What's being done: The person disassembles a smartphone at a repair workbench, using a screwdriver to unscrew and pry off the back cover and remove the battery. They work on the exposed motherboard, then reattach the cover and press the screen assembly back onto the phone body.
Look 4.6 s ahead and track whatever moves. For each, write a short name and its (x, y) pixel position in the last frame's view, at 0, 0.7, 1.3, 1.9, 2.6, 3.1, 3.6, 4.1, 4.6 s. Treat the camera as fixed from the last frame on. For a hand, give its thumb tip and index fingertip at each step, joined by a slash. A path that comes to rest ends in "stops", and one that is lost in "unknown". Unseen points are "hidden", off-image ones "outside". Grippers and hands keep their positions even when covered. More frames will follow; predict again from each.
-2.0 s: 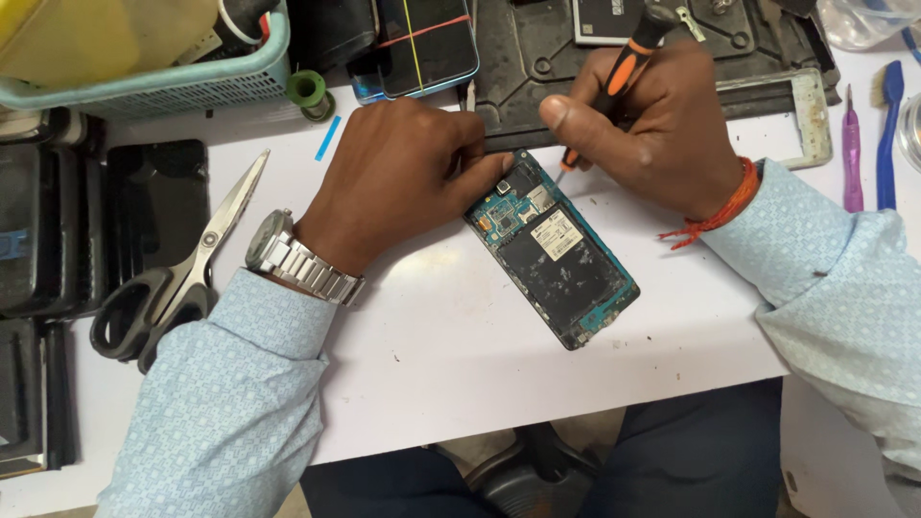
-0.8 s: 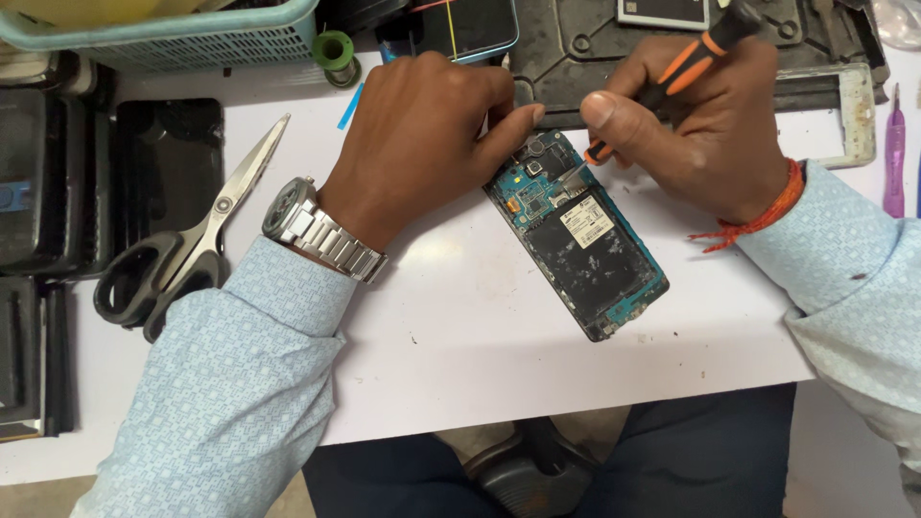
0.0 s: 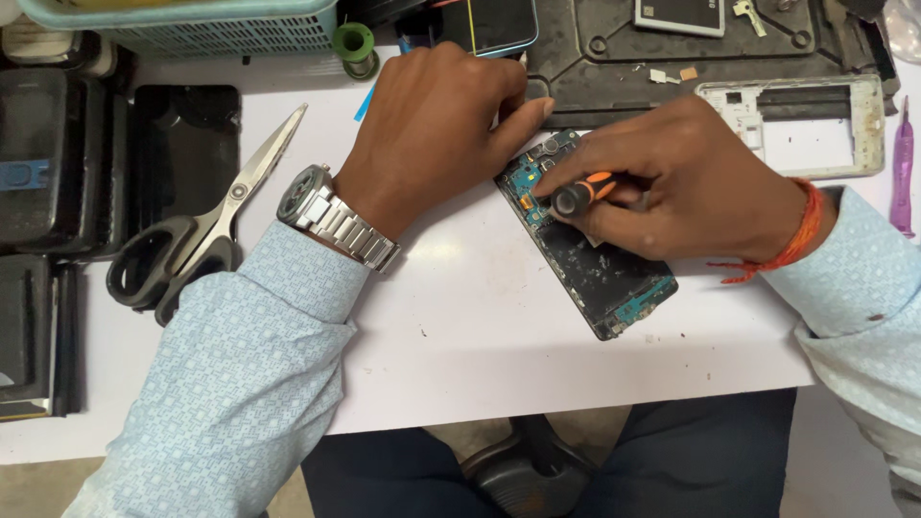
orange and black screwdriver: (593, 191) (608, 124) (588, 131) (586, 146) (589, 120) (590, 119) (576, 139) (598, 116) (614, 120)
left hand: (545, 108)/(503, 117) (502, 168)/(501, 155) (503, 214)/(472, 164) (519, 198)/(523, 166) (522, 221)/(520, 198) (526, 201)/(533, 182) (509, 190)/(494, 166) (519, 192)/(480, 211) (528, 194)/(488, 167)
right hand: (592, 210)/(552, 193) (567, 185)/(591, 133) (551, 186)/(556, 124) (559, 171)/(549, 126) (567, 145)/(557, 124) (569, 148)/(558, 121) (549, 191)/(579, 180) (567, 165)/(570, 130) (577, 175)/(600, 134)

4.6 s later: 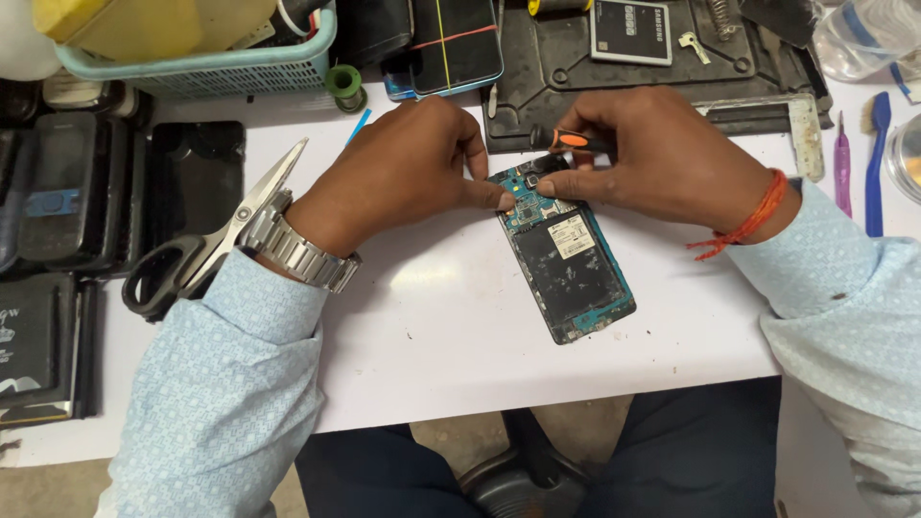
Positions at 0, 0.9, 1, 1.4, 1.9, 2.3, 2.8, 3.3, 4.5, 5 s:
gold smartphone with exposed motherboard: (563, 249) (558, 246) (555, 245) (554, 205) (557, 192) (558, 163) stops
orange and black screwdriver: (576, 141) (553, 173) (556, 172) (621, 73) (587, 85) (613, 55) (619, 58) (619, 60) (609, 68) (619, 72)
left hand: (502, 209)/(466, 186) (504, 171)/(479, 172) (507, 156)/(472, 171) (519, 108)/(496, 161) (516, 91)/(498, 147) (503, 93)/(509, 108) (506, 102)/(507, 106) (508, 110)/(509, 109) (513, 114)/(516, 109) (522, 121)/(511, 113)
right hand: (545, 191)/(565, 154) (544, 229)/(515, 162) (545, 225)/(514, 151) (567, 125)/(558, 64) (553, 128)/(544, 99) (567, 103)/(566, 65) (582, 100)/(580, 63) (575, 100)/(573, 66) (561, 122)/(563, 70) (556, 121)/(569, 71)

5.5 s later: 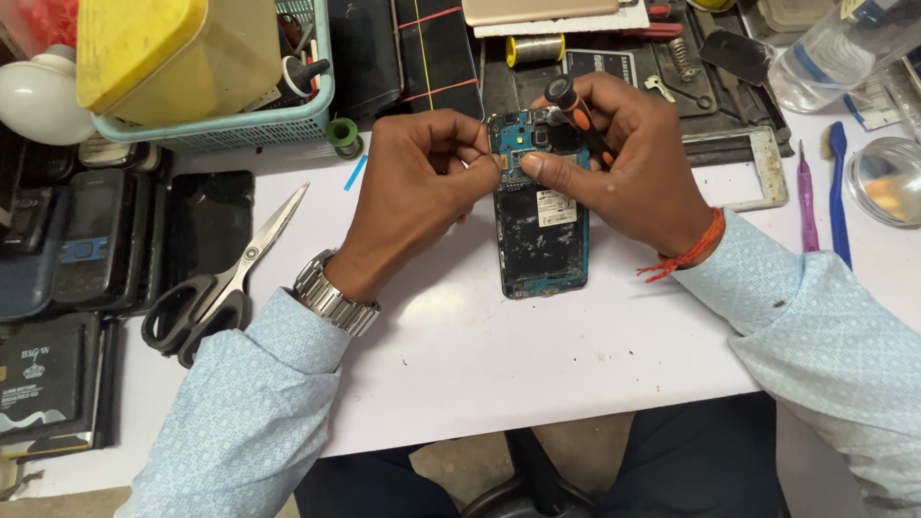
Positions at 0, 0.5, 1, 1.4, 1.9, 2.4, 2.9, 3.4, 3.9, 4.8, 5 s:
gold smartphone with exposed motherboard: (540, 204) (542, 200) (545, 208) (538, 241) (539, 234) (542, 244) (543, 246) (546, 252) (548, 256) (550, 196) (579, 166)
orange and black screwdriver: (583, 121) (584, 115) (580, 99) (554, 135) (556, 121) (558, 133) (554, 132) (554, 136) (553, 138) (620, 106) (649, 189)
left hand: (501, 163)/(496, 158) (500, 157)/(499, 157) (520, 169)/(516, 150) (535, 199)/(518, 169) (536, 191)/(529, 123) (545, 203)/(525, 141) (544, 203)/(522, 141) (548, 208)/(523, 147) (549, 214)/(525, 157) (559, 218)/(520, 114) (574, 267)/(558, 127)
right hand: (528, 165)/(541, 121) (530, 163)/(542, 114) (547, 165)/(529, 117) (551, 194)/(502, 137) (557, 177)/(530, 160) (560, 184)/(519, 156) (557, 188)/(522, 166) (565, 198)/(521, 165) (570, 201)/(529, 182) (576, 175)/(560, 88) (567, 227)/(593, 67)

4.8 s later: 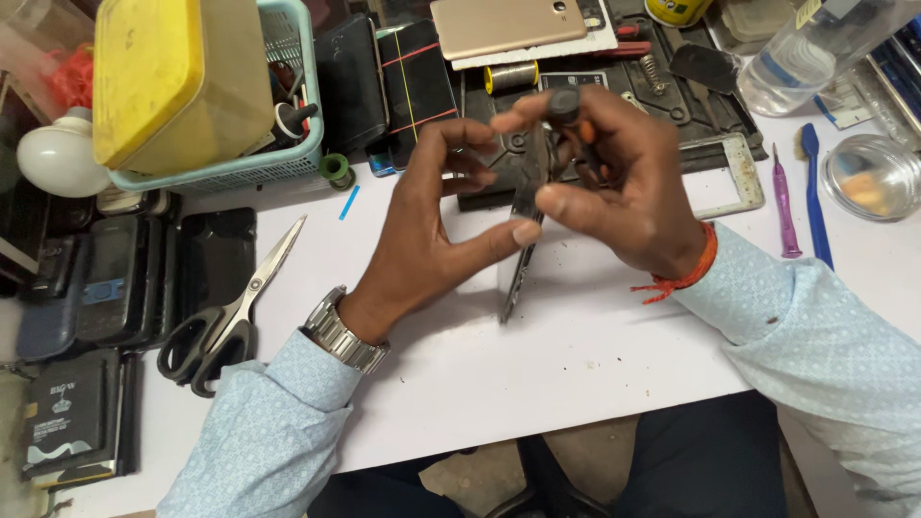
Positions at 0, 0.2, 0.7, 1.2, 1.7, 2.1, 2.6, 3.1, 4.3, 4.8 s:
gold smartphone with exposed motherboard: (525, 219) (548, 191) (532, 182) (531, 180) (534, 182) (537, 182) (536, 180) (533, 183) (565, 192) (539, 185)
orange and black screwdriver: (581, 134) (609, 210) (615, 222) (610, 222) (614, 225) (616, 224) (615, 222) (613, 220) (666, 86) (628, 97)
left hand: (534, 239)/(493, 144) (553, 283)/(528, 155) (547, 272)/(525, 147) (544, 269)/(522, 145) (546, 271)/(526, 147) (547, 267)/(526, 147) (545, 265)/(524, 147) (543, 267)/(521, 147) (509, 185)/(518, 174) (494, 172)/(497, 170)
right hand: (545, 199)/(527, 119) (539, 248)/(547, 105) (537, 251)/(523, 119) (538, 243)/(524, 116) (543, 238)/(530, 116) (547, 233)/(534, 117) (546, 234)/(535, 116) (544, 240)/(531, 117) (619, 82)/(518, 102) (571, 91)/(566, 145)

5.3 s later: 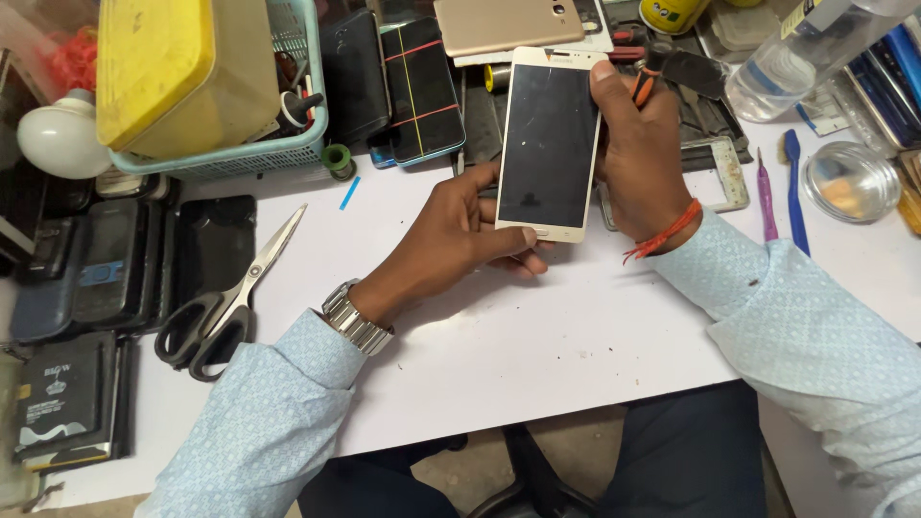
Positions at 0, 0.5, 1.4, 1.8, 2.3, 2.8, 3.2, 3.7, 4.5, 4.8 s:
gold smartphone with exposed motherboard: (550, 145) (544, 144) (546, 140) (545, 139) (530, 169) (518, 175) stops
orange and black screwdriver: (645, 85) (647, 90) (650, 91) (650, 89) (620, 102) (608, 113) (614, 139) (618, 148) (615, 149) (609, 151)
left hand: (528, 230)/(535, 176) (520, 232)/(527, 174) (527, 233)/(525, 174) (523, 231)/(522, 176) (504, 170)/(470, 132) (441, 48)/(463, 41) (436, 77)/(451, 53) (434, 93)/(442, 47) (464, 101)/(454, 52) (474, 105)/(459, 55)
right hand: (604, 67)/(577, 102) (606, 67)/(572, 100) (610, 66)/(584, 112) (607, 65)/(575, 110) (572, 86)/(563, 135) (557, 92)/(569, 150) (564, 98)/(584, 156) (556, 118)/(563, 156) (563, 117)/(584, 156) (562, 115)/(577, 156)

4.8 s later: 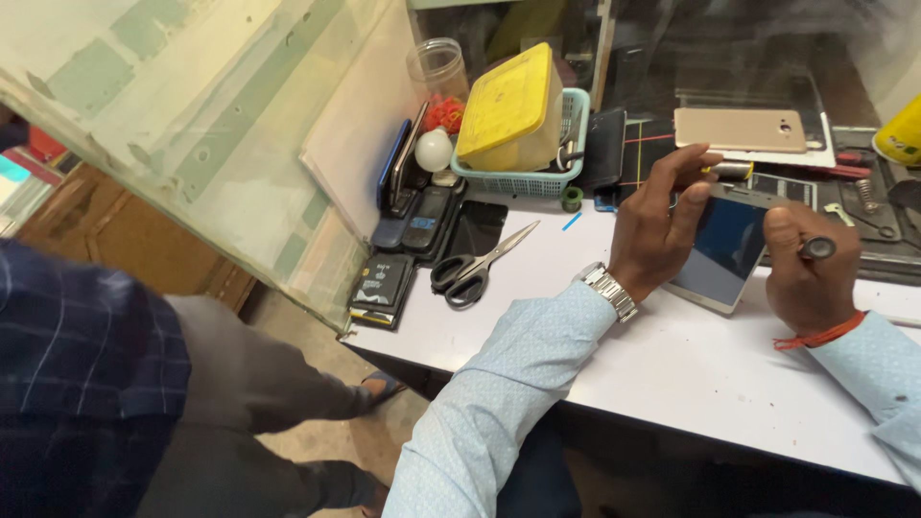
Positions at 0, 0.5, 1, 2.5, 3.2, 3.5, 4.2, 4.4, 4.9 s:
orange and black screwdriver: (815, 249) (806, 249) (805, 250) (802, 251) (795, 252) (787, 248) stops
left hand: (703, 183)/(698, 151) (702, 184)/(700, 147) (708, 188)/(710, 157) (716, 194)/(722, 170) (713, 189)/(719, 166) (717, 183)/(723, 165) (716, 189)/(725, 171) stops
right hand: (774, 210)/(779, 248) (770, 210)/(767, 240) (770, 212)/(768, 243) (768, 212)/(761, 246) (765, 216)/(757, 240) (762, 214)/(751, 233) (760, 216)/(753, 240) stops

